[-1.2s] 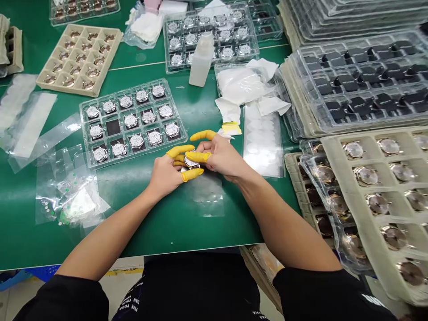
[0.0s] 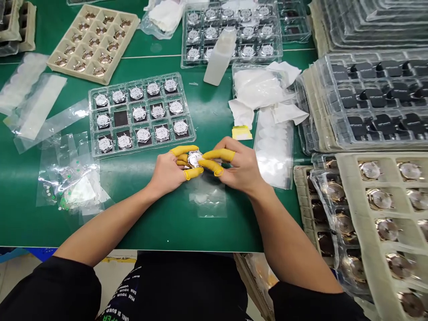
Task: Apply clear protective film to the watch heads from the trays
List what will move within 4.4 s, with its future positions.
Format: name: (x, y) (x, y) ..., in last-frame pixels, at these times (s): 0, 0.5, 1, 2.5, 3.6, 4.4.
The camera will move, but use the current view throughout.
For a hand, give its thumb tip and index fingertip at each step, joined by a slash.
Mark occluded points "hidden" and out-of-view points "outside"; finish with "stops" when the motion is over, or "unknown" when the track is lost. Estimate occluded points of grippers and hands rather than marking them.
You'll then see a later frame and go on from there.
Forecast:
small white wiping cloth: (201, 159) (201, 154) (201, 157) hidden (221, 148) (221, 148)
right hand: (199, 158)/(197, 158) (198, 159)/(198, 156) (196, 163)/(200, 160) (216, 158)/(218, 159) (217, 151)/(219, 153) (194, 157)/(198, 157)

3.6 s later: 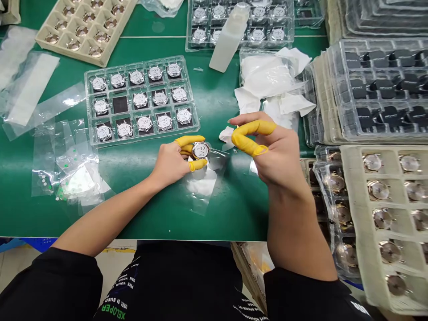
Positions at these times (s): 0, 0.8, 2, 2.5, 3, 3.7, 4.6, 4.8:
small yellow pad: (250, 121) (250, 121) (250, 121) (247, 124) (224, 150) (240, 141) (212, 160) (217, 147)
right hand: (225, 140)/(227, 142) (200, 146)/(203, 148) (201, 143)/(203, 148) (241, 129)/(248, 116) (225, 143)/(220, 146) (228, 130)/(224, 133) (218, 154)/(207, 160) (218, 145)/(216, 142)

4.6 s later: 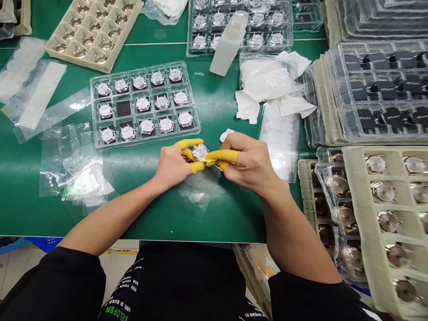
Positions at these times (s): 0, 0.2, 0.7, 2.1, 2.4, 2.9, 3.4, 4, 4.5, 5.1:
silver watch head: (200, 152) (201, 151) (205, 146) (124, 108) stops
silver watch head: (106, 111) (106, 111) (106, 111) (186, 150) (207, 151) (201, 150) stops
small white wiping cloth: (227, 136) (227, 136) (227, 136) (227, 136) (227, 136) (227, 132) (240, 39) (233, 14) (194, 145) (206, 140)
small yellow pad: (213, 161) (218, 149) (230, 113) stops
clear plastic bag of round films: (203, 187) (204, 186) (195, 184) (194, 185) (199, 187) (206, 176) (202, 183) (201, 183) (199, 187) (205, 180)
left hand: (207, 166)/(203, 144) (207, 165)/(206, 142) (208, 160)/(205, 134) (210, 162)/(207, 142) stops
right hand: (218, 155)/(208, 161) (219, 147)/(216, 144) (203, 138)/(206, 128) (172, 154)/(184, 135) (197, 155)/(208, 137) (227, 136)/(224, 133) (232, 55)/(231, 52) (222, 19)/(241, 7) (206, 150)/(203, 150) (205, 150)/(203, 148)

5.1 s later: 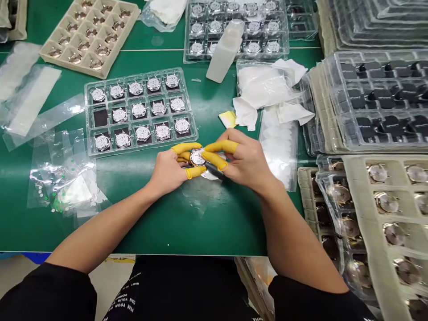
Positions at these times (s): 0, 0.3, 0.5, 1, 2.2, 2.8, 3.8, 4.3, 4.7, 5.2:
small white wiping cloth: (203, 152) (201, 166) (223, 141) (227, 142) stops
right hand: (202, 159)/(200, 158) (199, 159)/(198, 158) (214, 143)/(215, 137) (214, 157)/(213, 157) (207, 153)/(212, 154) (199, 159)/(203, 157) (235, 132)/(232, 146) (194, 157)/(203, 164) (204, 157)/(206, 164) (192, 174)/(205, 165)

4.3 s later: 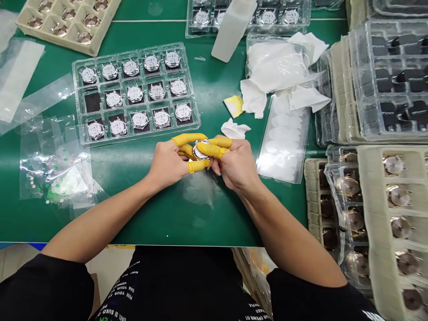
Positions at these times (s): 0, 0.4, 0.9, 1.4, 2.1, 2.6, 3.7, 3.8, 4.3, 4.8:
silver watch head: (201, 150) (203, 150) (203, 153) (203, 154) (89, 98) (91, 103) stops
silver watch head: (173, 59) (173, 59) (173, 59) (173, 59) (173, 59) (169, 65) (203, 153) (201, 149) stops
small white wiping cloth: (235, 129) (235, 129) (235, 129) (235, 129) (235, 129) hidden hidden (231, 133) (204, 141) (204, 143)
clear plastic bag of round films: (203, 185) (205, 186) (204, 190) (199, 194) (185, 199) (193, 190) (205, 187) (206, 187) (208, 188) (209, 190)
left hand: (209, 167)/(205, 139) (208, 169)/(207, 141) (208, 172)/(208, 143) (207, 171)/(210, 143) (202, 158)/(202, 145) (206, 160)/(208, 146) (207, 168)/(207, 144) (206, 164)/(204, 139) stops
right hand: (195, 145)/(205, 153) (207, 145)/(208, 153) (193, 164)/(207, 155) (192, 166)/(203, 151) (87, 101)/(92, 97) (156, 71)/(167, 57) (204, 141)/(216, 127) (219, 128)/(225, 122) (201, 148)/(201, 146) (200, 148)/(200, 146)

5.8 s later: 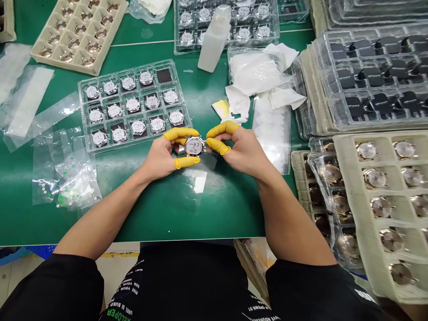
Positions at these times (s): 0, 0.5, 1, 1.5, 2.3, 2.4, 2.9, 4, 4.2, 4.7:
silver watch head: (194, 146) (191, 145) (192, 147) (193, 149) (194, 150) (194, 150) (193, 149) (181, 91) (160, 77) hidden
clear plastic bag of round films: (201, 177) (200, 178) (207, 187) (205, 191) (204, 191) (204, 192) (204, 188) (200, 183) (199, 176) (197, 178)
left hand: (200, 163)/(196, 135) (198, 158)/(192, 135) (197, 161)/(195, 139) (197, 164)/(197, 140) (198, 164)/(197, 140) (198, 164)/(197, 140) (198, 164)/(196, 140) (197, 156)/(195, 131) (195, 155)/(198, 136) (193, 154)/(198, 140)
right hand: (202, 143)/(207, 140) (207, 146)/(207, 145) (197, 146)/(201, 145) (194, 149)/(198, 149) (190, 149)/(197, 149) (190, 149)/(198, 148) (213, 128)/(218, 119) (179, 86)/(182, 81) (165, 73)/(163, 71) (145, 85)/(148, 73)

